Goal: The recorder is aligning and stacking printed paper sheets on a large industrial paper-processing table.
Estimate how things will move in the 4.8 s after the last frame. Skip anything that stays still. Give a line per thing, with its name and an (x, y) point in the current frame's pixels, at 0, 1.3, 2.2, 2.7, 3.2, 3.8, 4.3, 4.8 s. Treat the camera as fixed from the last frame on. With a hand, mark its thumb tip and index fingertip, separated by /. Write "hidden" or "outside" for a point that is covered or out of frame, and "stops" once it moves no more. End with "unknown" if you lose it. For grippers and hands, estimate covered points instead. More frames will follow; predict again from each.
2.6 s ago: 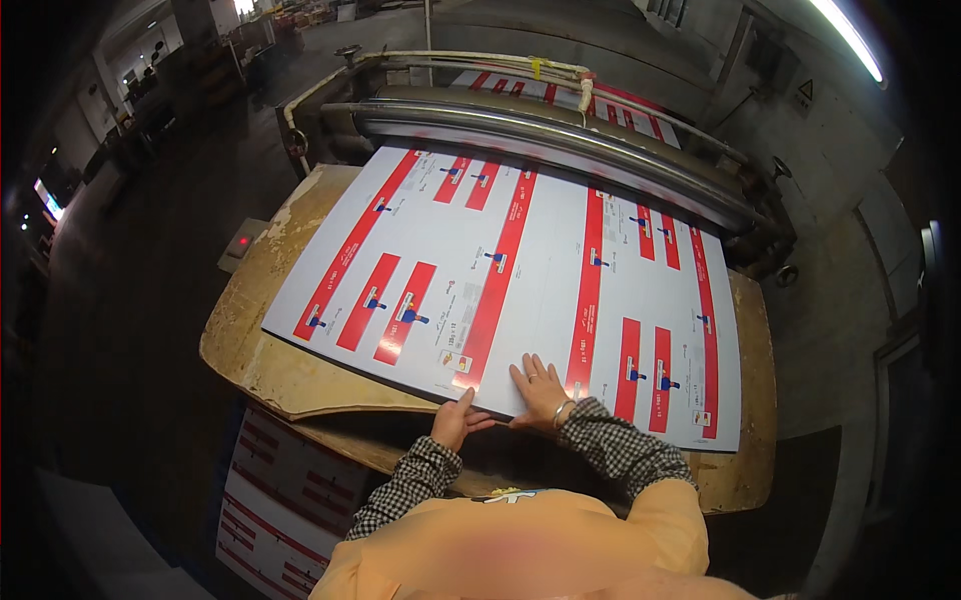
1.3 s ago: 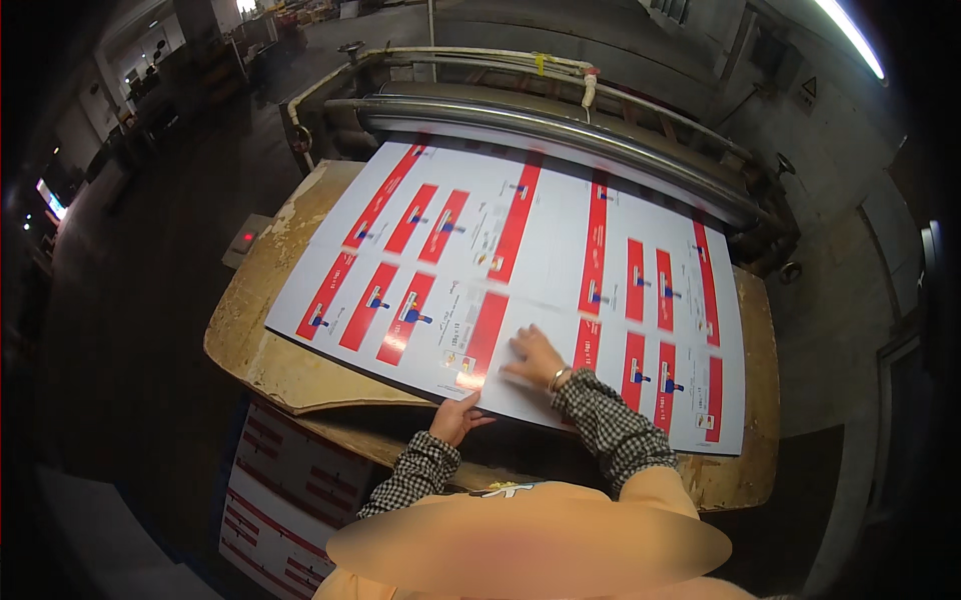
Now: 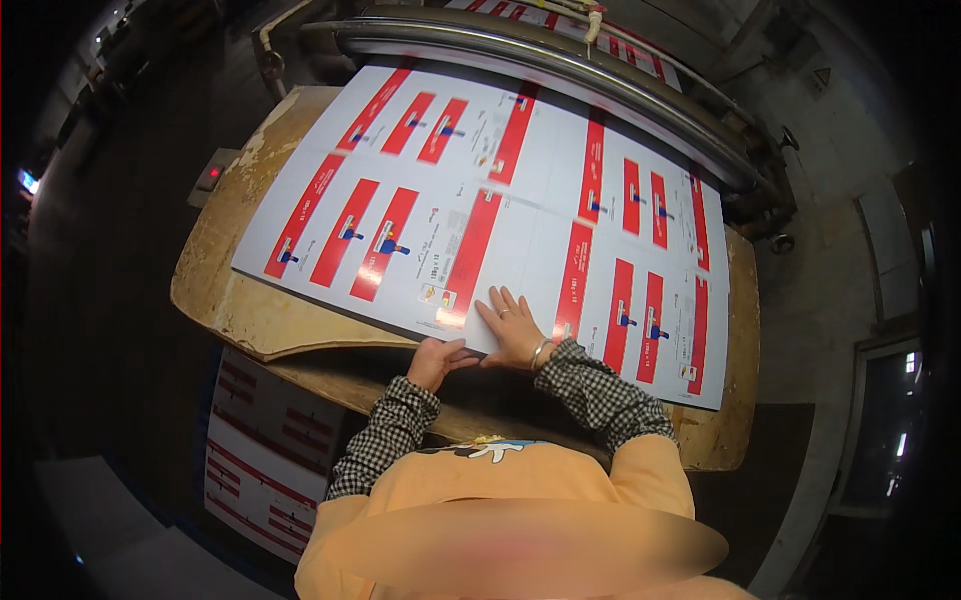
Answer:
stack of red and white printed sheets: (518, 247) (518, 247) (563, 195) (538, 205) (532, 205) (530, 223) (547, 239) (561, 238)
red and white printed sheet: (518, 267) (568, 130) hidden hidden hidden hidden hidden hidden
left hand: (459, 337)/(469, 333) (444, 315)/(458, 317) (219, 251)/(229, 249) (278, 228)/(260, 227) (213, 288)/(228, 289) (259, 284)/(269, 286) (450, 349)/(461, 352) (461, 351)/(470, 351)
right hand: (486, 349)/(483, 299) (689, 340)/(697, 345) (749, 373)/(747, 373) (715, 366)/(724, 372) (739, 394)/(726, 406) (735, 386)/(718, 403) (730, 393)/(717, 415) (733, 398)/(720, 417)

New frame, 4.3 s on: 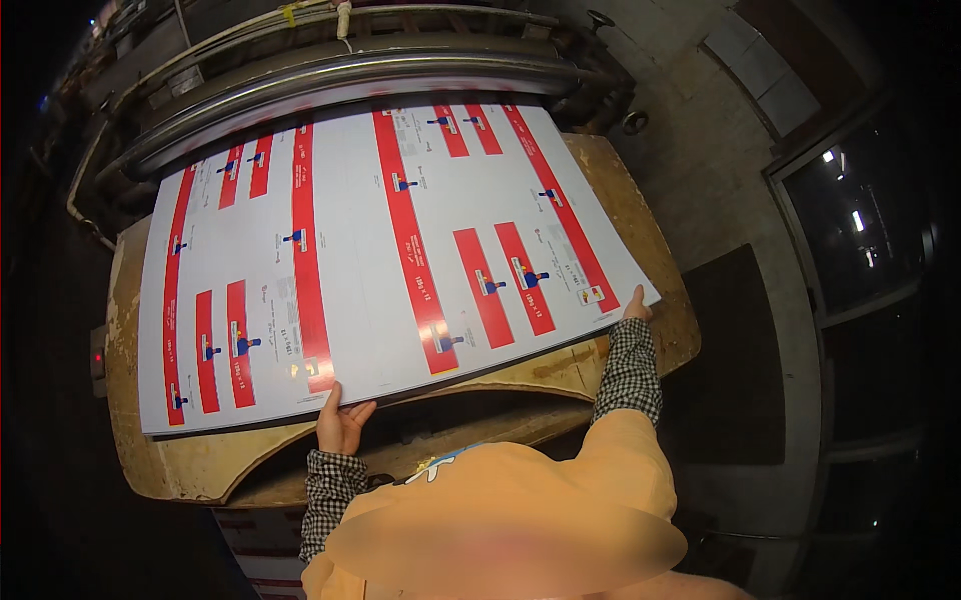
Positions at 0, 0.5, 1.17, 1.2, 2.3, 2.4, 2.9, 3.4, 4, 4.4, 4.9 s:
stack of red and white printed sheets: (368, 243) (394, 230) (355, 238) stops
red and white printed sheet: hidden hidden (350, 235) (350, 235) (345, 222) (347, 186) (346, 121) hidden hidden hidden hidden
red and white printed sheet: hidden hidden hidden hidden hidden (387, 345) (356, 232) (345, 220) (333, 141) hidden hidden
red and white printed sheet: hidden hidden hidden hidden hidden hidden hidden hidden (339, 248) (334, 243) (334, 187)
left hand: (339, 379)/(353, 377) (348, 377)/(361, 371) (358, 380)/(365, 374) (358, 381)/(365, 375) (353, 383)/(365, 377) (353, 377)/(366, 372) (363, 390)/(369, 379) (352, 384)/(364, 377) (366, 388)/(372, 376) (358, 387)/(368, 376) (360, 381)/(371, 375)
right hand: (646, 285)/(646, 310) (655, 286)/(654, 308) (545, 266)/(561, 255) (513, 280)/(529, 261) (397, 348)/(390, 332) (388, 317)/(385, 299) (398, 370)/(374, 343) (400, 373)/(385, 357) (398, 376)/(373, 348) (398, 373)/(379, 359) (381, 369)/(360, 330)

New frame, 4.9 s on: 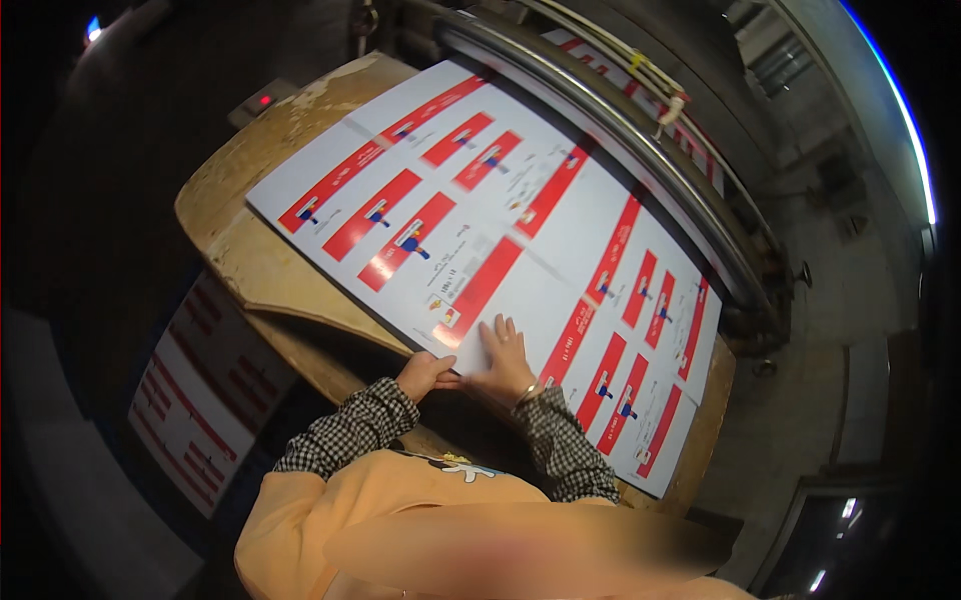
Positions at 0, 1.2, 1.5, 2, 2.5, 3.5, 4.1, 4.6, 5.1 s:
red and white printed sheet: hidden (528, 298) (555, 259) (572, 247) (605, 195) hidden hidden hidden hidden
red and white printed sheet: hidden hidden hidden (478, 360) (547, 283) (598, 202) hidden hidden hidden
red and white printed sheet: hidden hidden hidden hidden hidden (532, 293) (552, 261) (587, 212) hidden
red and white printed sheet: hidden hidden hidden hidden hidden hidden hidden (522, 310) (573, 260)
right hand: (475, 364)/(489, 324) (472, 382)/(482, 334) (501, 371)/(495, 345) (502, 340)/(505, 319) (490, 382)/(492, 342) (458, 386)/(476, 334) (483, 379)/(481, 355) (460, 377)/(473, 328) (493, 372)/(487, 351)

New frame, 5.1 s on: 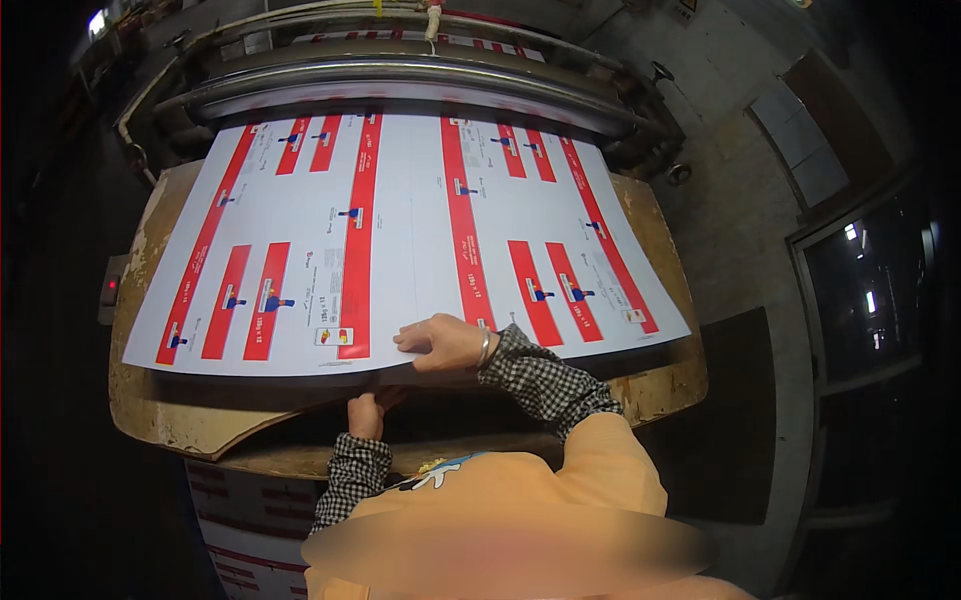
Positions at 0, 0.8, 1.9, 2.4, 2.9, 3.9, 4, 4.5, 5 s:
red and white printed sheet: (413, 217) (401, 146) hidden hidden hidden hidden hidden hidden hidden
red and white printed sheet: hidden (399, 263) (407, 144) hidden hidden hidden hidden hidden hidden
red and white printed sheet: hidden hidden (403, 260) (400, 240) (409, 166) hidden hidden hidden hidden
red and white printed sheet: hidden hidden hidden hidden hidden (397, 293) (397, 293) (404, 228) (401, 180)
right hand: (420, 362)/(404, 347) (423, 374)/(399, 337) (414, 374)/(390, 339) (418, 371)/(402, 353) (416, 378)/(391, 336) (403, 364)/(386, 313) (416, 386)/(386, 335) (420, 366)/(403, 350) (409, 366)/(388, 322)

